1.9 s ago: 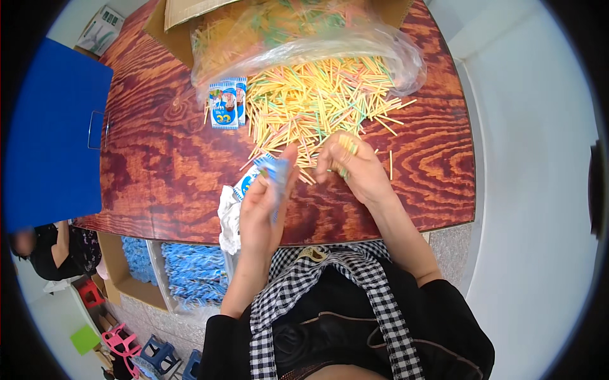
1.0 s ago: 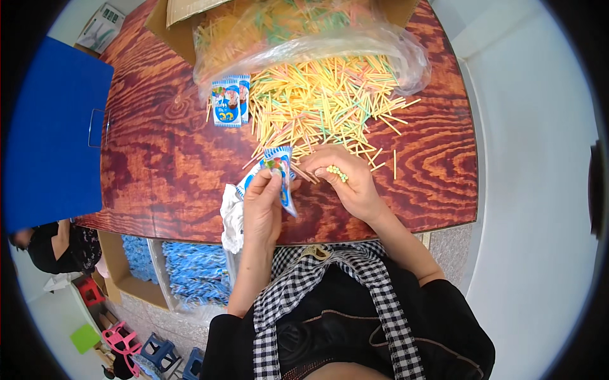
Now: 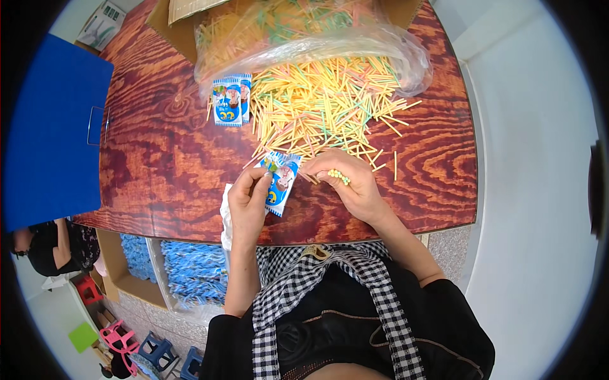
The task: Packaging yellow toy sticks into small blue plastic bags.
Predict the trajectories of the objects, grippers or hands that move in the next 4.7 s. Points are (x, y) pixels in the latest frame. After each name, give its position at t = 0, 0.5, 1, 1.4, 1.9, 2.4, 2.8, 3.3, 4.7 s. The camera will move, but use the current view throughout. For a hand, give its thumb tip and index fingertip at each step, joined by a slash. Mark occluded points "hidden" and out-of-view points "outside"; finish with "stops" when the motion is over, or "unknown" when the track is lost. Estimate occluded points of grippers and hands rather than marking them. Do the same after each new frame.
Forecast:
small blue printed plastic bag: (279, 182) (270, 185) (273, 176) (281, 175) (279, 177) (277, 177) (291, 181) (317, 184) (308, 182)
bunch of yellow toy sticks: (339, 177) (337, 177) (366, 113) hidden hidden hidden (353, 132) (339, 133) hidden
left hand: (266, 177)/(270, 176) (261, 175)/(265, 176) (260, 169)/(266, 168) (270, 168)/(273, 167) (269, 171)/(273, 169) (266, 170)/(270, 167) (278, 174)/(281, 171) (302, 182)/(305, 180) (303, 182)/(300, 171)
right hand: (319, 175)/(311, 172) (317, 175)/(310, 173) (353, 110)/(353, 117) (347, 108)/(352, 103) (354, 113)/(353, 106) (358, 105)/(351, 92) (340, 126)/(331, 125) (339, 110)/(327, 122) (328, 167)/(319, 157)

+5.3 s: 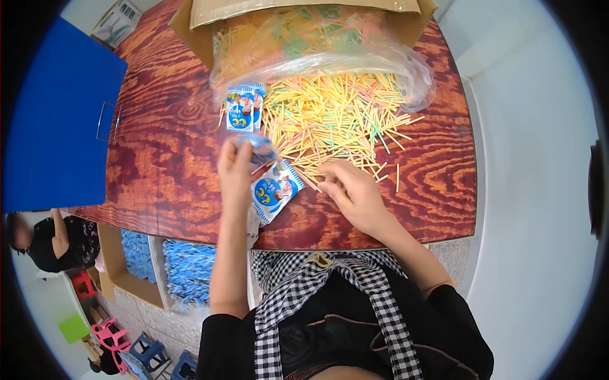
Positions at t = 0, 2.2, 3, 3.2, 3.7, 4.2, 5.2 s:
small blue printed plastic bag: (257, 151) (239, 118) stops
small blue printed plastic bag: (275, 191) (349, 139) (313, 157) (317, 161) (297, 169) (299, 170) (303, 166)
bunch of yellow toy sticks: hidden hidden (331, 138) (334, 146) (353, 140) (350, 139) (341, 159)
left hand: (247, 144)/(254, 144) (334, 131)/(334, 127) (303, 152)/(314, 148) (305, 156)/(318, 148) (288, 163)/(301, 151) (289, 163)/(304, 156) (292, 161)/(304, 154)
right hand: (324, 187)/(323, 180) (325, 148)/(321, 136) (321, 137)/(321, 119) (325, 145)/(324, 130) (341, 138)/(335, 135) (341, 127)/(332, 128) (326, 156)/(320, 152)

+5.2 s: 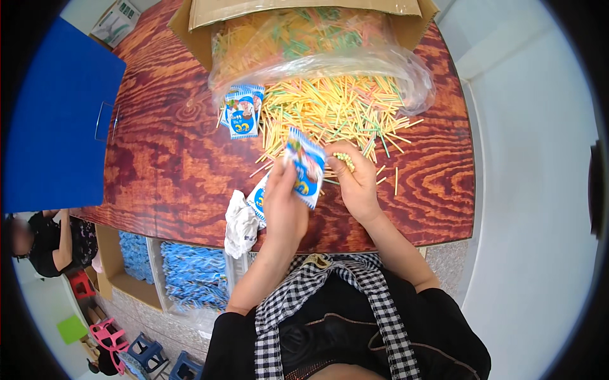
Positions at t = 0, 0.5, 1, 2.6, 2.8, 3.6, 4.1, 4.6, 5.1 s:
small blue printed plastic bag: (305, 167) (346, 209) (291, 188) (281, 198) (283, 192) (317, 196) (325, 201) (326, 205) (323, 206)
bunch of yellow toy sticks: (344, 161) (339, 172) (340, 172) (341, 177) (340, 177) (343, 153) (342, 161) (338, 166) (339, 168)
left hand: (295, 163)/(307, 156) (319, 200)/(316, 202) (280, 187)/(285, 191) (274, 195)/(278, 190) (273, 192)/(274, 190) (303, 199)/(305, 196) (309, 200)/(313, 196) (309, 204)/(316, 199) (306, 204)/(314, 197)
right hand: (329, 158)/(323, 154) (328, 173)/(320, 166) (324, 174)/(318, 173) (324, 179)/(318, 178) (324, 180)/(318, 179) (346, 128)/(330, 140) (352, 136)/(332, 146) (349, 139)/(331, 151) (346, 147)/(332, 161)

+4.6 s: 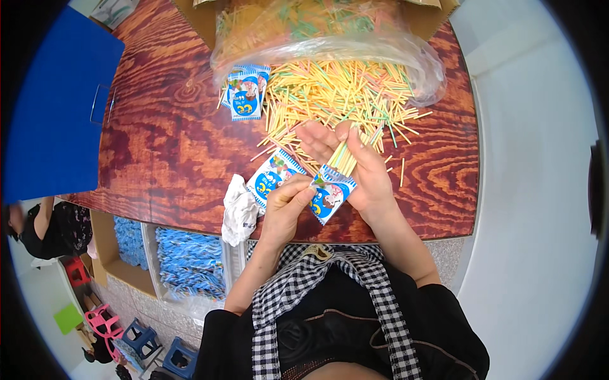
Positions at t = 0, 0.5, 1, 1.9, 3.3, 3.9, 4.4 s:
small blue printed plastic bag: (329, 194) (326, 195) (315, 187) (297, 180) (240, 102) stops
bunch of yellow toy sticks: (346, 154) (348, 156) (329, 168) hidden hidden hidden hidden
left hand: (311, 191)/(319, 187) (309, 191)/(318, 185) (303, 189)/(307, 178) (289, 178)/(295, 170) (233, 91)/(228, 87) (269, 171)/(259, 167) (256, 163)/(252, 168)
right hand: (359, 127)/(340, 138) (357, 134)/(341, 148) (331, 171)/(310, 159) (319, 184)/(325, 182) (313, 185)/(319, 150) (331, 125)/(328, 112) (348, 127)/(342, 137)

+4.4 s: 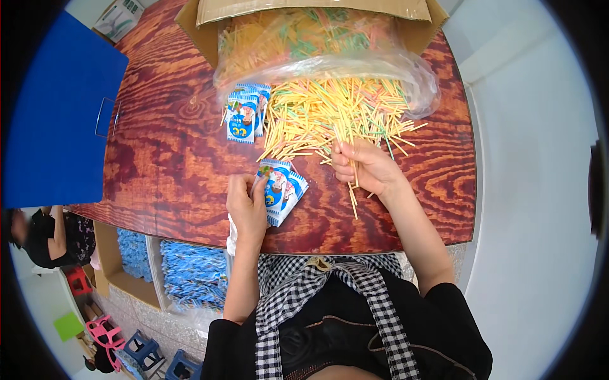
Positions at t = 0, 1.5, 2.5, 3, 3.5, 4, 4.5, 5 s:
small blue printed plastic bag: (273, 186) (296, 178) (341, 222) (290, 189) (288, 205) (284, 196) stops
bunch of yellow toy sticks: (346, 147) (338, 169) (339, 188) (342, 183) (340, 189) (341, 189) (342, 191) (342, 195)
left hand: (258, 179)/(255, 184) (289, 168)/(304, 158) (336, 203)/(336, 205) (272, 180)/(280, 186) (276, 201)/(281, 193) (275, 195)/(283, 188) (278, 193)/(284, 189) (277, 192)/(284, 196)
right hand: (345, 143)/(340, 152) (318, 171)/(321, 169) (322, 197)/(312, 173) (324, 187)/(320, 194) (322, 191)/(320, 194) (321, 191)/(317, 192) (321, 192)/(317, 192) (322, 199)/(317, 197)

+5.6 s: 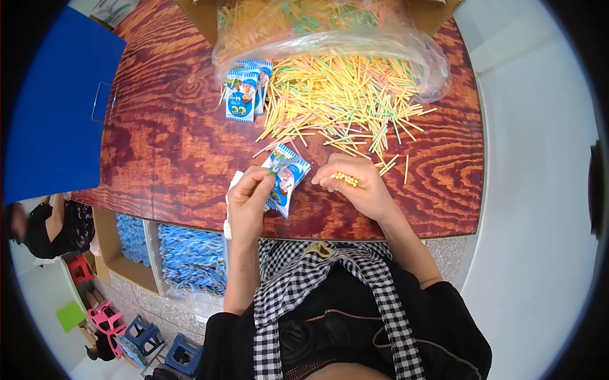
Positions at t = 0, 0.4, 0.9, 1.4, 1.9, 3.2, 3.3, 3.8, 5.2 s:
small blue printed plastic bag: (283, 186) (328, 194) (329, 197) (318, 184) (308, 194) (234, 107) stops
bunch of yellow toy sticks: (345, 179) (353, 152) (344, 162) hidden hidden hidden hidden hidden hidden
bunch of yellow toy sticks: hidden hidden hidden hidden hidden hidden hidden (346, 100) (335, 157)
left hand: (271, 180)/(275, 176) (314, 188)/(318, 186) (316, 190)/(319, 182) (312, 184)/(312, 176) (298, 195)/(299, 189) (244, 124)/(218, 104) (244, 134)/(223, 114) (279, 175)/(272, 156) (299, 139)/(339, 135)
right hand: (323, 180)/(317, 181) (368, 111)/(346, 138) (327, 163)/(302, 158) (325, 162)/(313, 144) (317, 191)/(311, 169) (284, 134)/(267, 119) (297, 129)/(288, 118) (337, 103)/(329, 97) (317, 158)/(321, 137)

